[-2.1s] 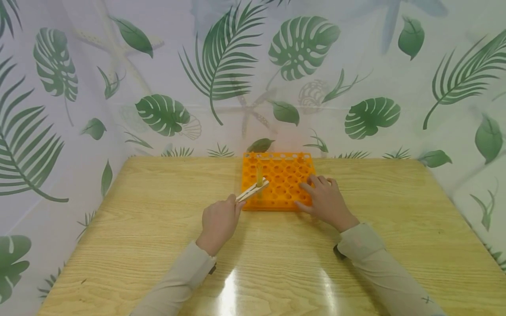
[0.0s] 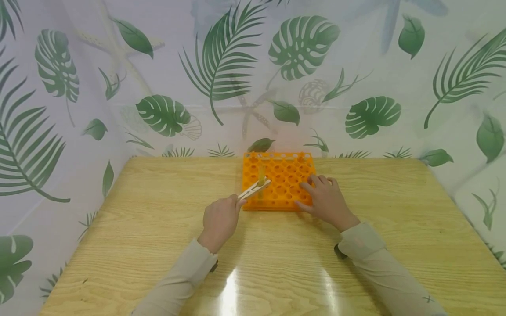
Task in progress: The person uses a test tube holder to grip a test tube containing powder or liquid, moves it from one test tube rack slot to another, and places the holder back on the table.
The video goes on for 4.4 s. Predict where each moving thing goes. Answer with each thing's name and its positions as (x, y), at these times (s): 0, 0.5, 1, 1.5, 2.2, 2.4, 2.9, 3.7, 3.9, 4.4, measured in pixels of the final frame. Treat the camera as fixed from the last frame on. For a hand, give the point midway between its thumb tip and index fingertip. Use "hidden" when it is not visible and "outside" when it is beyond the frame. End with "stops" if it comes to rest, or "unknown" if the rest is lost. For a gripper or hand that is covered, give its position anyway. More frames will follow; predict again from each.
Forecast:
wooden test tube holder: (243, 196) (243, 195) (243, 194) (243, 194) (243, 190) (243, 189) (243, 186) (244, 181) stops
left hand: (249, 204) (249, 203) (249, 202) (249, 200) (248, 196) (248, 195) (249, 192) (250, 187) stops

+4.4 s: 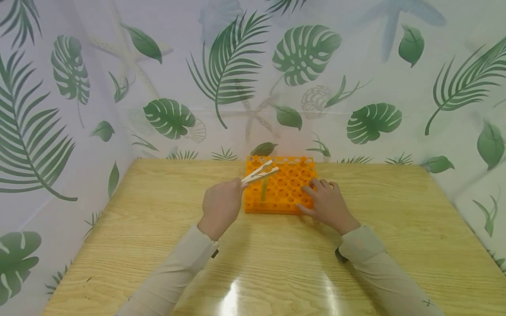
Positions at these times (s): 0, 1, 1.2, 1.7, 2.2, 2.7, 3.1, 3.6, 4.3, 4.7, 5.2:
wooden test tube holder: (246, 181) (240, 175) (237, 174) (234, 176) (230, 176) (225, 178) (220, 181) (214, 184) (201, 187) (192, 189) (192, 191)
left hand: (251, 187) (246, 184) (244, 184) (242, 185) (240, 178) (236, 181) (233, 181) (228, 182) (217, 182) (210, 185) (210, 189)

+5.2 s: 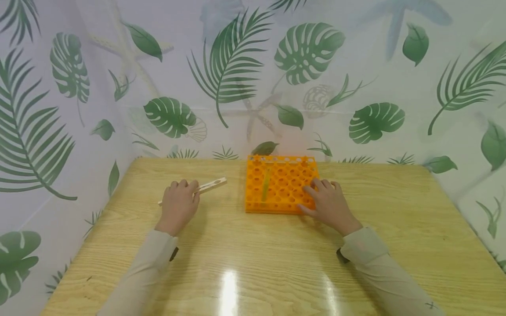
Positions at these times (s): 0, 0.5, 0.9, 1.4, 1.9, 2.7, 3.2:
wooden test tube holder: (193, 190) (193, 192) (193, 193) (191, 196) (189, 198) stops
left hand: (211, 189) (210, 191) (210, 192) (208, 193) (206, 195) stops

